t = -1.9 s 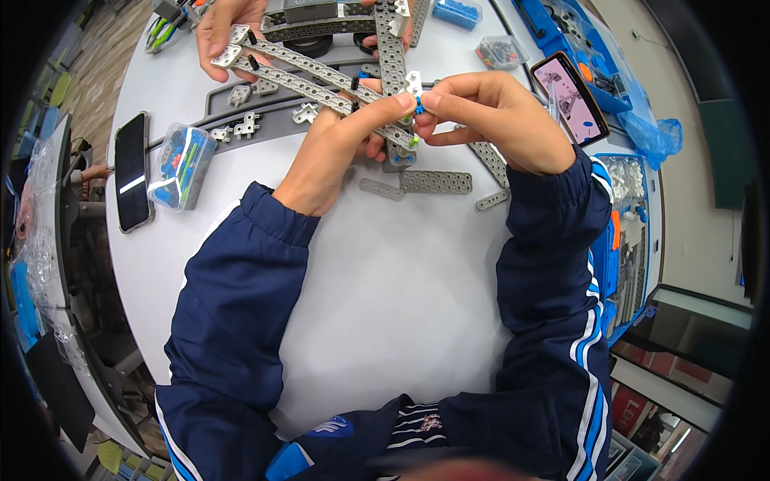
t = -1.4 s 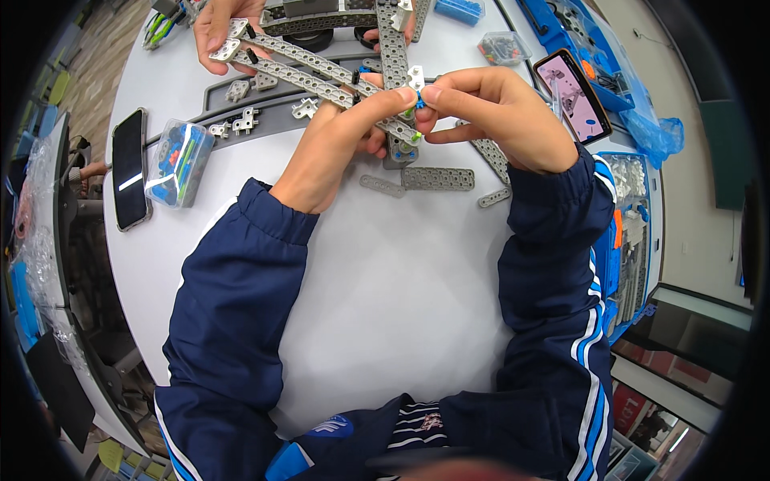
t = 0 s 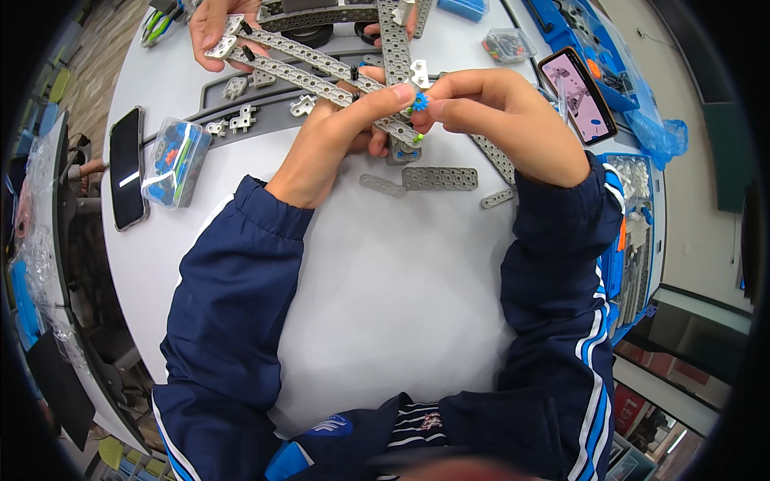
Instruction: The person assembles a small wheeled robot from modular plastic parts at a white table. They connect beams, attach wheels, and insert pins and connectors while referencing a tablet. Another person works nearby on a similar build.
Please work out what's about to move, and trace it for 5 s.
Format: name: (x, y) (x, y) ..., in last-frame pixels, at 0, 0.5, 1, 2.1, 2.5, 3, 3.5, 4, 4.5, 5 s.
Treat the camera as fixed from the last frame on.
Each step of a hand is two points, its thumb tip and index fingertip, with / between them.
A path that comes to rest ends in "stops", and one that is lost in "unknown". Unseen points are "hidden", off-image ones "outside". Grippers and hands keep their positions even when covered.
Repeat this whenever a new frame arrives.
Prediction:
small blue gear: (420, 102) (421, 102) (418, 102) (424, 99) hidden hidden hidden hidden (380, 237) (394, 226)
gray beam robot assembly: (361, 52) (360, 52) (359, 52) (360, 50) (356, 47) (356, 47) (353, 40) (346, 46) (336, 47) (336, 47)
left hand: (406, 86)/(407, 102) (404, 93)/(410, 93) (401, 97)/(409, 94) (399, 89)/(401, 96) (391, 91)/(398, 86) (394, 92)/(396, 90) (388, 90)/(391, 86) (366, 84)/(368, 85) (395, 237)/(396, 214) (225, 195)/(195, 181)
right hand: (433, 110)/(417, 118) (435, 100)/(419, 113) (431, 100)/(418, 115) (431, 94)/(427, 111) (433, 109)/(425, 112) (410, 131)/(419, 126) (416, 148)/(412, 127) (413, 125)/(420, 111) (388, 247)/(382, 232) (393, 234)/(394, 225)

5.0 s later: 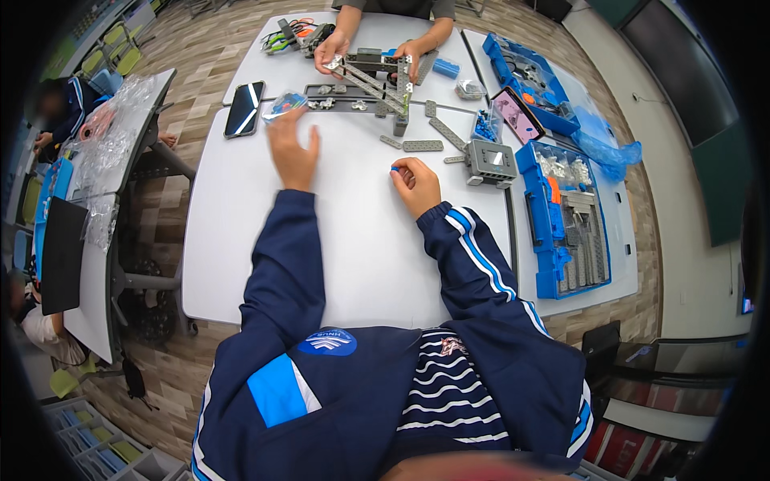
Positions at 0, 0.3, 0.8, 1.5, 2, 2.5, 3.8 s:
small blue gear: (395, 170) (344, 169) hidden hidden hidden hidden hidden
clear plastic parts box: (286, 106) (289, 109) (301, 139) (297, 141) (302, 146) (302, 148) (314, 141)
left hand: (313, 129)/(304, 113) (293, 124)/(272, 99) (305, 156)/(290, 127) (311, 157)/(292, 122) (313, 159)/(284, 116) (315, 160)/(288, 113) (320, 156)/(295, 111)
right hand: (394, 175)/(395, 169) (346, 174)/(345, 169) (324, 144)/(318, 130) (313, 135)/(315, 130) (285, 121)/(301, 129) (290, 118)/(303, 127) (300, 117)/(313, 120)

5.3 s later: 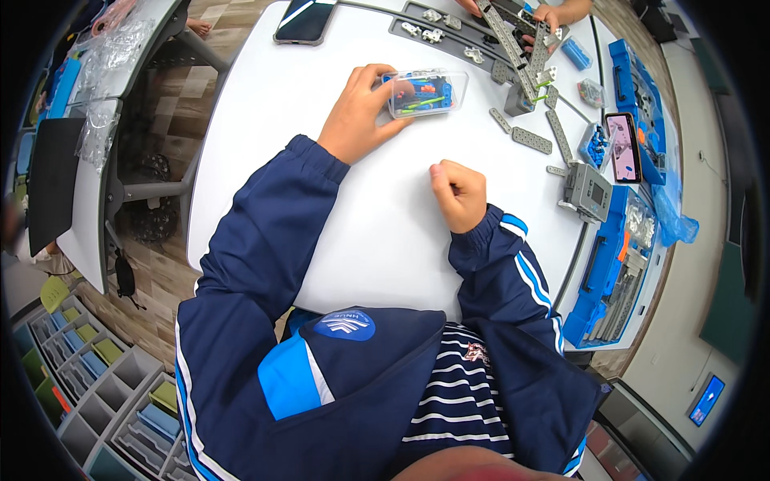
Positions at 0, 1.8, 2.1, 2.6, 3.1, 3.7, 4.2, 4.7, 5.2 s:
small blue gear: hidden (481, 146) (495, 153) (495, 153) (495, 157) (495, 158) (497, 160) (504, 155) (509, 152)
lime green shaft: (421, 105) (449, 110) (496, 205) (526, 161) (512, 153) (510, 158) (512, 159) (524, 158) (523, 152)
left hand: (404, 117)/(405, 92) (430, 106)/(430, 99) (478, 215)/(476, 208) (492, 170)/(501, 143) (493, 163)/(493, 154) (493, 163)/(491, 156) (492, 167)/(491, 158) (506, 165)/(506, 152) (510, 157)/(509, 157)
right hand: (437, 167)/(446, 189) (480, 144)/(481, 130) (507, 179)/(511, 163) (519, 160)/(516, 151) (507, 152)/(502, 150) (503, 158)/(504, 155) (505, 159)/(505, 156) (519, 157)/(509, 153) (531, 148)/(512, 149)

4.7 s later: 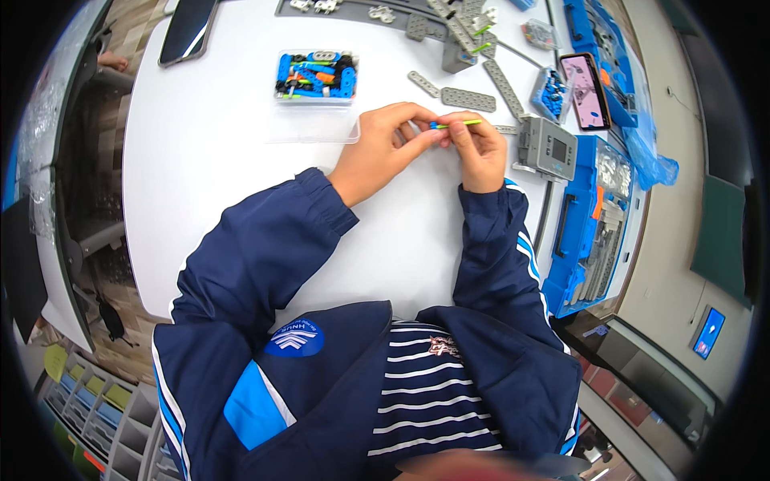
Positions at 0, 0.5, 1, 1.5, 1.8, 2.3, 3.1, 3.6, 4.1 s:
small blue gear: (433, 125) (441, 120) hidden hidden hidden (492, 20) (492, 27) stops
lime green shaft: (458, 124) (457, 116) (460, 140) (462, 162) (455, 156) stops
left hand: (437, 136)/(436, 120) (441, 126)/(442, 125) (480, 151)/(477, 162) (505, 84)/(491, 98) outside/(505, 9) (489, 10)/(483, 16) (491, 20)/(482, 21) stops
right hand: (454, 123)/(441, 119) (468, 109)/(446, 113) (504, 131)/(476, 139) (454, 161)/(465, 170) (496, 102)/(501, 102) (501, 21)/(489, 19) (496, 28)/(482, 30) (495, 28)/(482, 31) (493, 27)/(473, 32)

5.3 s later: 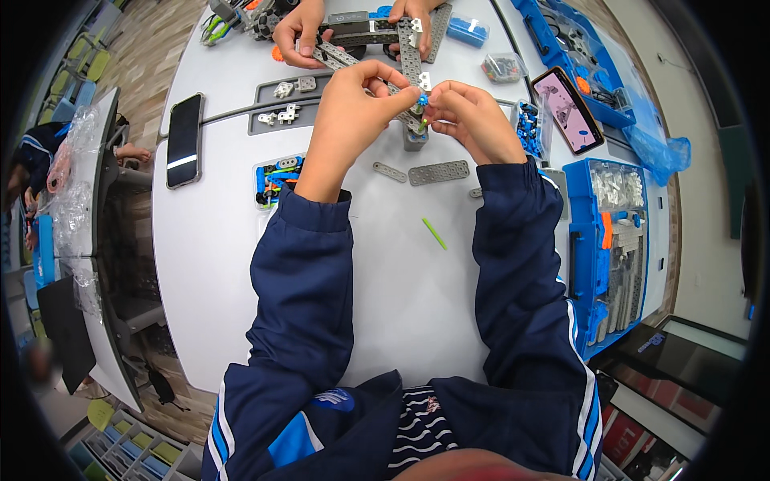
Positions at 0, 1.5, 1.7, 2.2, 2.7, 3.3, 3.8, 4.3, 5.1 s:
gray beam robot assembly: (380, 46) (390, 63) (388, 62) (385, 60) (380, 63) (380, 63) (384, 55) (383, 58) (387, 48)
left hand: (417, 94)/(401, 92) (418, 93)/(408, 88) (412, 94)/(404, 89) (404, 87)/(402, 85) (250, 184)/(245, 169) (273, 171)/(264, 152) (314, 133)/(306, 110) (378, 75)/(375, 65) (357, 82)/(347, 74)
right hand: (432, 95)/(429, 102) (427, 90)/(427, 92) (416, 99)/(420, 99) (424, 93)/(423, 90) (442, 109)/(447, 90) (450, 138)/(460, 113) (417, 110)/(439, 87) (400, 134)/(424, 100) (410, 130)/(424, 94)

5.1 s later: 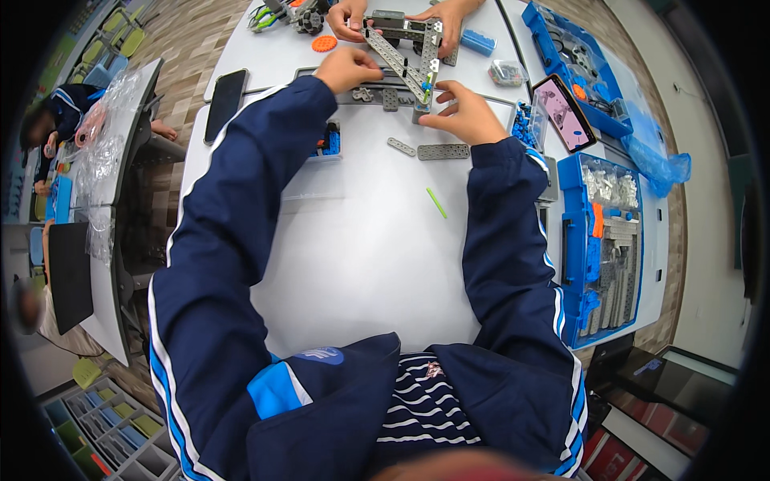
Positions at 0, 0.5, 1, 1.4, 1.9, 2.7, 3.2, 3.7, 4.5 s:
small blue gear: hidden (431, 68) (432, 76) (435, 79) (435, 80) (437, 80) (440, 79) (438, 82) (430, 99)
left hand: (382, 76)/(374, 70) (428, 65)/(427, 67) (429, 70)/(426, 73) (431, 75)/(429, 76) (431, 75)/(427, 80) (437, 74)/(427, 79) (440, 72)/(430, 79) (439, 69)/(428, 76) (418, 68)/(415, 76)
right hand: (422, 117)/(437, 90) (441, 69)/(437, 68) (440, 73)/(436, 76) (443, 72)/(437, 78) (441, 77)/(437, 84) (444, 75)/(438, 84) (446, 75)/(440, 84) (444, 72)/(438, 84) (459, 73)/(456, 78)

